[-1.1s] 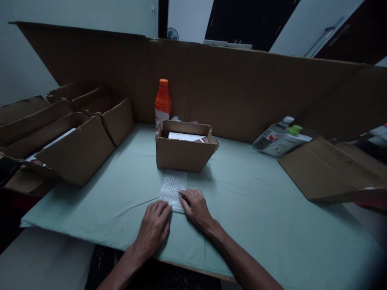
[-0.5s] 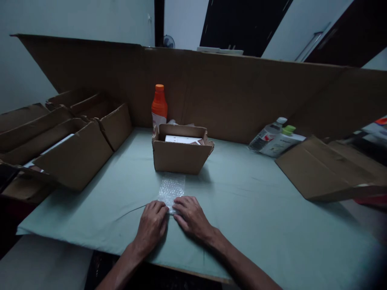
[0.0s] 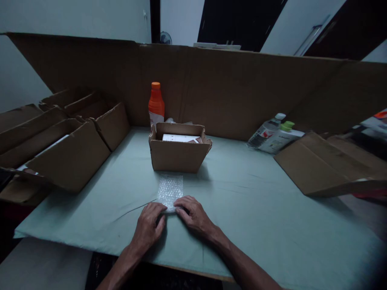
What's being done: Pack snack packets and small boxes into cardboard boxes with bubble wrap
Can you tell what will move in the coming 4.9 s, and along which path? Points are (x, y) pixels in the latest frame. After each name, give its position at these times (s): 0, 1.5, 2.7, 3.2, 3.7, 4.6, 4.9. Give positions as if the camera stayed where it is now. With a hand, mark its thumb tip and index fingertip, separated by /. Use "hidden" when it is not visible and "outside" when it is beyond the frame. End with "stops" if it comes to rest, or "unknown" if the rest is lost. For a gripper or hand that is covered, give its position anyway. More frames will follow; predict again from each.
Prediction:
bubble wrap strip: (170, 196) (170, 194) (169, 194) (169, 194) (169, 193) (167, 199) (167, 203)
left hand: (161, 214)/(168, 211) (162, 205)/(167, 201) (162, 204)/(166, 200) (162, 203)/(166, 200) (161, 201)/(165, 197) (157, 206)/(160, 201) (161, 213)/(164, 205)
right hand: (177, 208)/(173, 208) (178, 204)/(174, 200) (177, 195)/(173, 184) (175, 208)/(171, 195) (175, 208)/(171, 205) (180, 207)/(176, 201) (176, 210)/(172, 208)

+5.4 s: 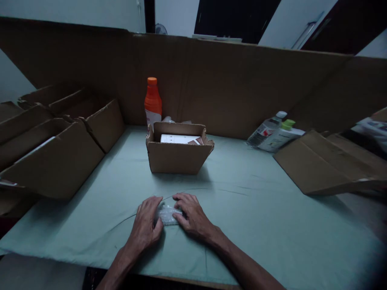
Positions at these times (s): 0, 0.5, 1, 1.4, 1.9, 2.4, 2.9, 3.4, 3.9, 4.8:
bubble wrap strip: (168, 214) (173, 213) (172, 212) (192, 210) (175, 154) (159, 154) (150, 157) (157, 150) (160, 145) (155, 154)
open cardboard box holding a white carton: (178, 151) (178, 151) (179, 153) (179, 157) (179, 159) (181, 157) (182, 157) (179, 155) (178, 152) (178, 159)
left hand: (157, 218)/(163, 200) (159, 196)/(166, 182) (159, 158)/(164, 150) (155, 171)/(162, 163) (155, 178)/(162, 168) (155, 176)/(162, 163) (155, 175)/(162, 162) (158, 167)/(163, 153) (158, 163)/(162, 150) (157, 171)/(153, 164)
right hand: (175, 214)/(174, 211) (179, 214)/(175, 207) (182, 215)/(177, 209) (206, 210)/(201, 206) (184, 149)/(180, 150) (154, 144)/(150, 147) (152, 156)/(150, 159) (161, 152)/(157, 151) (209, 142)/(206, 140) (195, 168)/(199, 154)

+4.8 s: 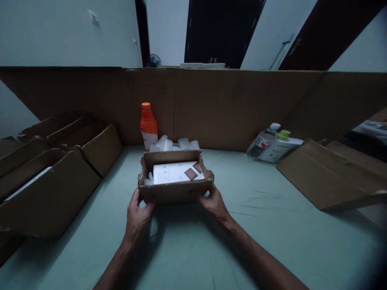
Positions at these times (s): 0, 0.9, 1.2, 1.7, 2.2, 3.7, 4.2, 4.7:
bubble wrap strip: (149, 179) (158, 216) (159, 219) hidden hidden hidden hidden hidden
open cardboard box holding a white carton: (175, 180) (198, 225) (191, 219) (246, 211) outside hidden hidden outside
open cardboard box holding a white carton: (45, 191) (45, 191) (45, 191) hidden hidden (32, 196) (78, 227) (111, 234)
left hand: (152, 198)/(147, 189) (158, 247)/(152, 232) unknown
right hand: (191, 192)/(195, 175) (223, 253)/(229, 200) (225, 258)/(226, 194) (283, 247)/(306, 215) outside unknown

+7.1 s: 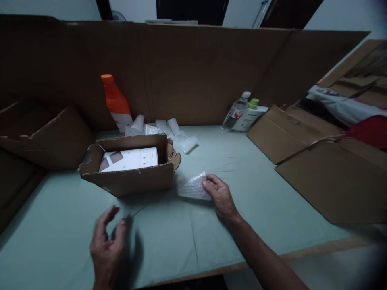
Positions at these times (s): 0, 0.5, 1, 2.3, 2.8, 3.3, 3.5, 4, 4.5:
bubble wrap strip: (193, 186) (187, 205) (190, 228) (186, 227) (185, 230) (184, 234) (185, 216) (184, 215) (184, 213)
left hand: (125, 218)/(117, 205) (180, 224)/(173, 202) (186, 210)/(180, 196) (180, 236)/(179, 229) (177, 232)/(176, 222) (163, 240)/(166, 231) (159, 248)/(158, 231) (170, 237)/(169, 222) (169, 236)/(169, 217)
right hand: (203, 181)/(202, 178) (181, 220)/(176, 214) (210, 202)/(203, 189) (192, 167)/(189, 163) (207, 237)/(195, 219) (194, 251)/(185, 244) (195, 241)/(187, 237) (194, 237)/(188, 239) (198, 244)/(194, 231)

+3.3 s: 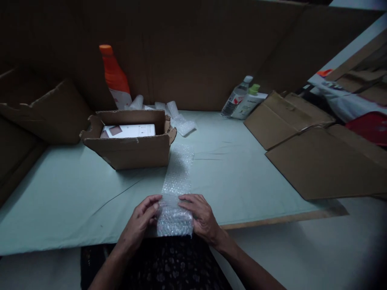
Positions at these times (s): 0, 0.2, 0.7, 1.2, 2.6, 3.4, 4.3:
bubble wrap strip: (177, 199) (178, 185) (178, 186) (178, 184) (176, 182) stops
left hand: (158, 202)/(161, 198) (155, 207)/(155, 197) (164, 201)/(164, 191) (164, 202)/(164, 189) (160, 205)/(164, 198) (160, 202)/(165, 195) (159, 202)/(165, 198)
right hand: (185, 212)/(177, 206) (186, 204)/(179, 201) (185, 201)/(180, 203) (189, 207)/(186, 197) (181, 208)/(176, 205) (181, 203)/(177, 203) (182, 195)/(180, 198)

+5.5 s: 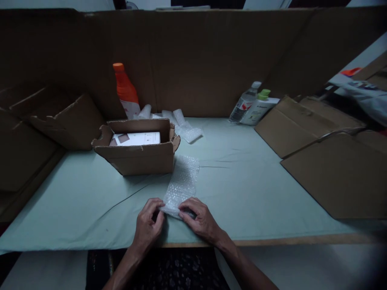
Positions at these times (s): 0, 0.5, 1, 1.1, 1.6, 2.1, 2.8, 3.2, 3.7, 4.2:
bubble wrap strip: (181, 190) (180, 188) (179, 189) (178, 191) (180, 189) (180, 192) (181, 197) (180, 197) (180, 197) (181, 202)
left hand: (161, 209)/(165, 207) (160, 207)/(164, 207) (161, 213)/(167, 210) (161, 211)/(165, 208) (162, 213)/(167, 202) (168, 209)/(171, 201) (169, 218)/(174, 213) (171, 214)/(172, 200) (170, 211)/(173, 202) (173, 217)/(177, 212)
right hand: (180, 211)/(179, 211) (175, 210)/(174, 212) (175, 212)/(173, 212) (181, 210)/(179, 207) (179, 214)/(174, 210) (183, 216)/(179, 208) (188, 213)/(184, 206) (186, 214)/(181, 208) (189, 211)/(184, 204) (188, 215)/(185, 208)

